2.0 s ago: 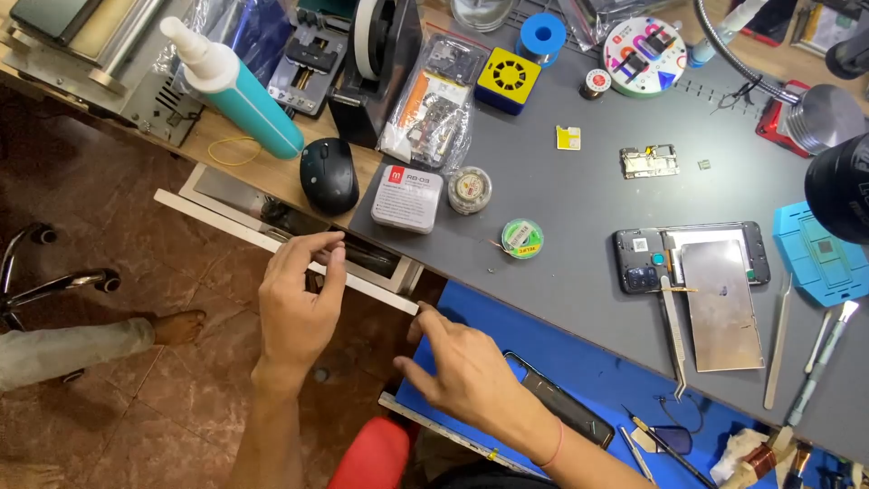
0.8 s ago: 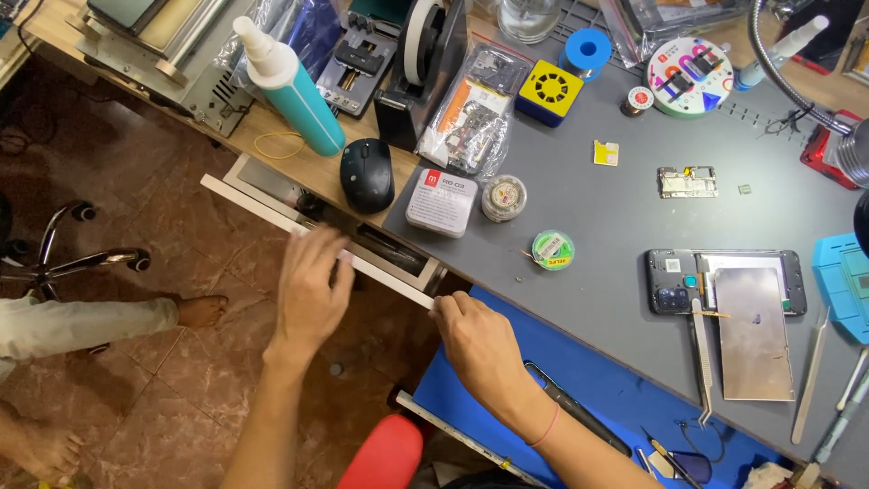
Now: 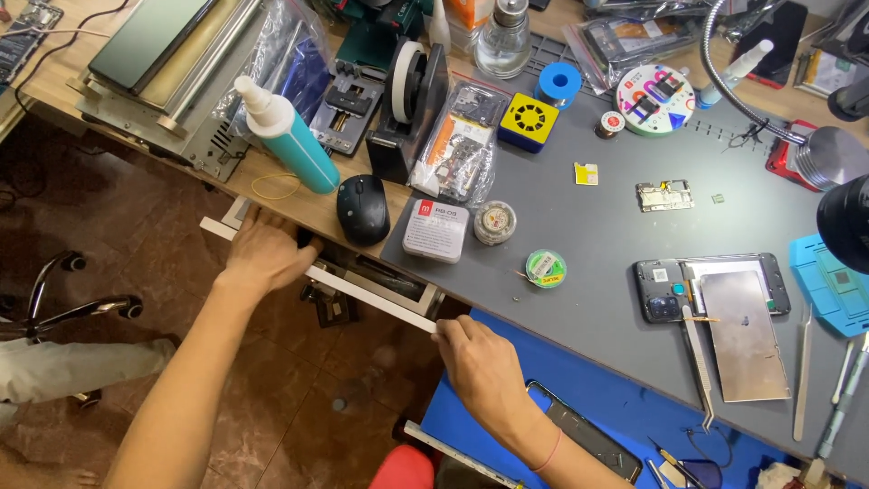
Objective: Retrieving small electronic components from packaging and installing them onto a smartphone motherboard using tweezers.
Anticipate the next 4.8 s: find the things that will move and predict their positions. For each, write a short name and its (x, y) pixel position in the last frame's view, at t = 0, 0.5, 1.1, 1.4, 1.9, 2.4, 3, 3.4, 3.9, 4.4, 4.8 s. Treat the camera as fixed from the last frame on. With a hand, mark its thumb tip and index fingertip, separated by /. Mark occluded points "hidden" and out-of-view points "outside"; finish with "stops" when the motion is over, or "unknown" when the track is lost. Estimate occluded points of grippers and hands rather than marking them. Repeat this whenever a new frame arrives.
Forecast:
white drawer: (333, 269) (329, 273) (329, 271) (333, 269) (332, 267) (331, 267) (327, 278) (302, 314) (292, 331) (290, 335) (292, 323)
gray and red RB-03 cardboard box: hidden hidden hidden hidden hidden hidden hidden (265, 247) (199, 267) (290, 288) (340, 270)
left hand: (320, 241)/(300, 209) (315, 247)/(294, 250) (261, 217)/(261, 213) (239, 181)/(266, 165) (242, 180)/(267, 167) (242, 181)/(268, 167) (230, 206)/(270, 192) (232, 254)/(242, 245) (151, 312)/(116, 277) (246, 330)/(206, 296) (296, 326)/(252, 291)
right hand: (438, 335)/(446, 337) (432, 340)/(448, 345) (434, 336)/(441, 332) (433, 333)/(439, 328) (434, 329)/(440, 325) (432, 332)/(438, 325) (423, 351)/(433, 350) (386, 440)/(405, 427) (399, 409)/(403, 403) (365, 470)/(391, 461) (364, 469)/(379, 455)

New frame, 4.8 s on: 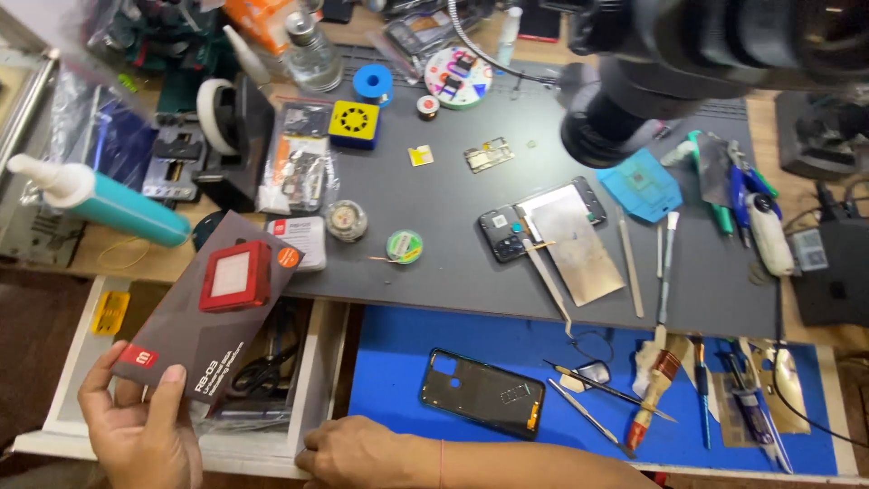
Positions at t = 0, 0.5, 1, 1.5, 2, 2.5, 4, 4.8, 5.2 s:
gray and red RB-03 cardboard box: (213, 304) (276, 294) (328, 325) (422, 302) (292, 397) (179, 379) (303, 339) (290, 306) (297, 289)
small white RB-03 tin: (299, 240) (299, 240) (299, 240) (299, 240) (299, 240) (299, 240) (279, 251) (283, 294) (291, 279)
bagged phone frame and parts: (299, 158) (299, 158) (299, 158) (299, 158) (299, 158) (299, 158) (299, 158) (299, 158) (316, 154)
left hand: (176, 371)/(118, 351) (247, 363)/(203, 345) (307, 394)/(292, 358) (260, 376)/(273, 362) (246, 395)/(308, 331) (135, 385)/(184, 325) (264, 326)/(261, 303) (278, 298)/(257, 257) (281, 280)/(258, 248)
right hand: (301, 486)/(319, 468) outside/(303, 483) (393, 410)/(381, 355) (458, 348)/(457, 309) (356, 381)/(342, 379) (322, 304)/(301, 276) (290, 281)/(281, 247) (340, 135)/(342, 119) (352, 97)/(358, 97)

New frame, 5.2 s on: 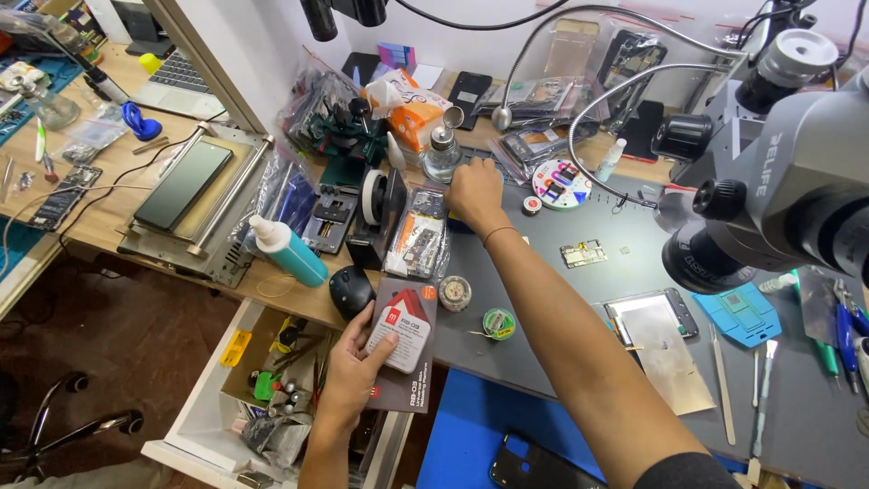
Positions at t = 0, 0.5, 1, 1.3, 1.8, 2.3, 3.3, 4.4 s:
gray and red RB-03 cardboard box: (402, 346) (405, 332) (414, 311) (422, 296) (428, 300) (424, 277) (417, 282) (417, 282)
small white RB-03 tin: (398, 337) (403, 324) (414, 304) (420, 287) (422, 284) (417, 270) stops
bagged phone frame and parts: (422, 231) (429, 188) (436, 199) stops
small round clear jar: (455, 292) (455, 292) (455, 292) (481, 279) (511, 274) stops
left hand: (394, 337)/(373, 305) (396, 323)/(377, 292) (413, 303)/(389, 270) (419, 287)/(401, 256) (445, 292)/(407, 258) (445, 286)/(411, 249) (313, 393)/(313, 377) (325, 406)/(333, 400)
right hand: (460, 190)/(464, 189) (457, 132)/(461, 147) (461, 284)/(455, 246) (478, 299)/(477, 263) (502, 288)/(507, 257) (496, 342)/(498, 307) (433, 381)/(430, 382) (432, 408)/(431, 403)

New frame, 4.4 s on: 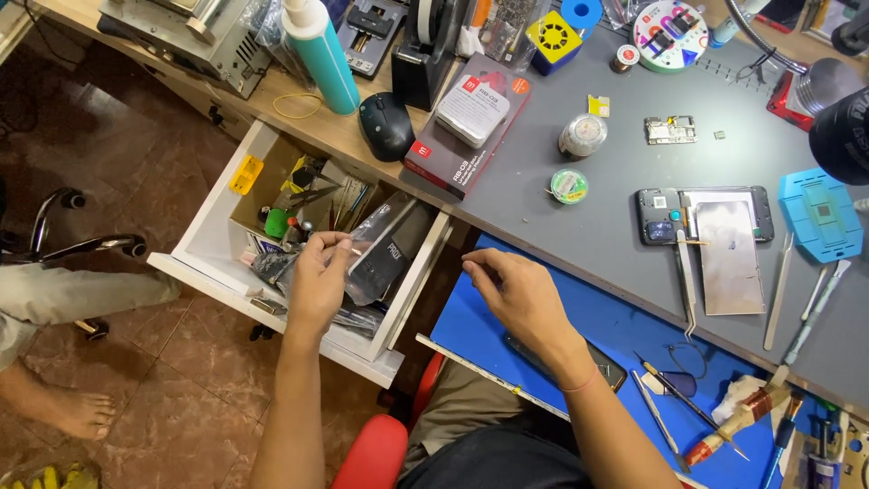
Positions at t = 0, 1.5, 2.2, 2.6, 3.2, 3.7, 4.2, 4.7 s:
large clear zip bag of packets: (356, 318) (356, 318) (356, 318) (356, 318) (356, 318) (338, 312) (317, 290) (391, 258)
left hand: (349, 245)/(356, 242) (308, 243)/(318, 229) (282, 291)/(280, 275) (282, 293)/(281, 275) (284, 294)/(289, 276) (267, 298)/(268, 280) (218, 313)/(201, 298) (382, 300)/(377, 264)
right hand: (466, 265)/(464, 261) (465, 253)/(461, 243) (412, 282)/(409, 275) (403, 278)/(401, 273) (424, 250)/(414, 241) (357, 330)/(366, 322) (358, 301)/(360, 295) (440, 271)/(438, 266)

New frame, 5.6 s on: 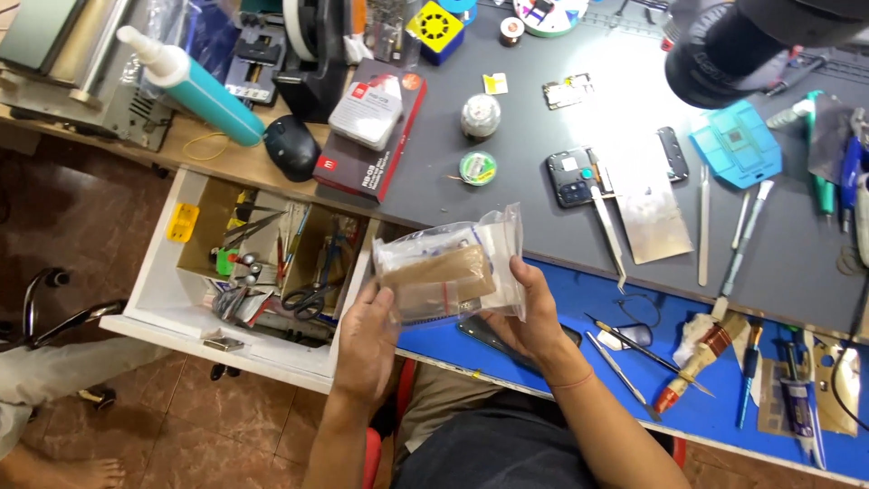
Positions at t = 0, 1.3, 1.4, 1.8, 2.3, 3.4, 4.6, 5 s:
large clear zip bag of packets: (448, 269) (450, 286) (452, 288) (463, 297) (464, 298) (467, 295) stops
left hand: (387, 291)/(402, 265) (422, 315)/(401, 283) (421, 314)/(406, 281) (402, 307)/(413, 277) (419, 313)/(417, 282) (439, 334)/(431, 286) (447, 326)/(439, 292) (448, 328)/(438, 292)
right hand: (513, 260)/(466, 246) (524, 291)/(523, 288) (532, 291)/(510, 287) (512, 319)/(526, 334) (513, 318)/(523, 313) (520, 324)/(502, 321) (508, 329)/(500, 320) (519, 322)/(507, 321)

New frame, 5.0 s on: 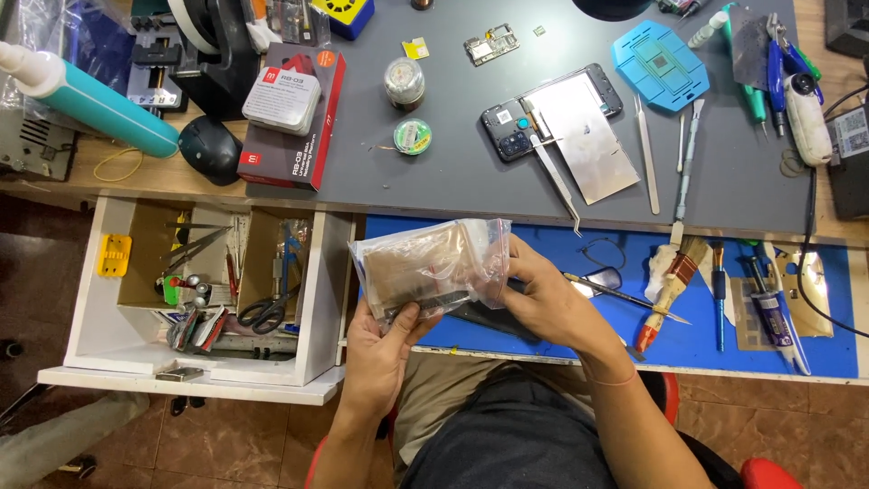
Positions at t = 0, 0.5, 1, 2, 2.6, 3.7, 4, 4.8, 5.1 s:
large clear zip bag of packets: (432, 269) (429, 272) (435, 270) (413, 246) (452, 261) (468, 236) stops
small clear zip pouch: hidden hidden hidden (524, 236) (544, 242) (557, 179) (560, 174) (572, 168) (572, 166)
left hand: (415, 308)/(399, 274) (428, 311)/(418, 279) (428, 313)/(423, 278) (373, 269)/(347, 246) (399, 277)/(371, 254) (552, 179)/(561, 187) (550, 181)/(544, 182) (562, 188)/(576, 156) (559, 196)/(587, 155)
right hand: (484, 284)/(471, 287) (462, 280)/(438, 268) (468, 271)/(465, 266) (542, 247)/(546, 213) (568, 240)/(555, 229) (585, 183)/(577, 174) (586, 177)/(579, 168) (556, 186)/(577, 147) (570, 173)/(578, 143)

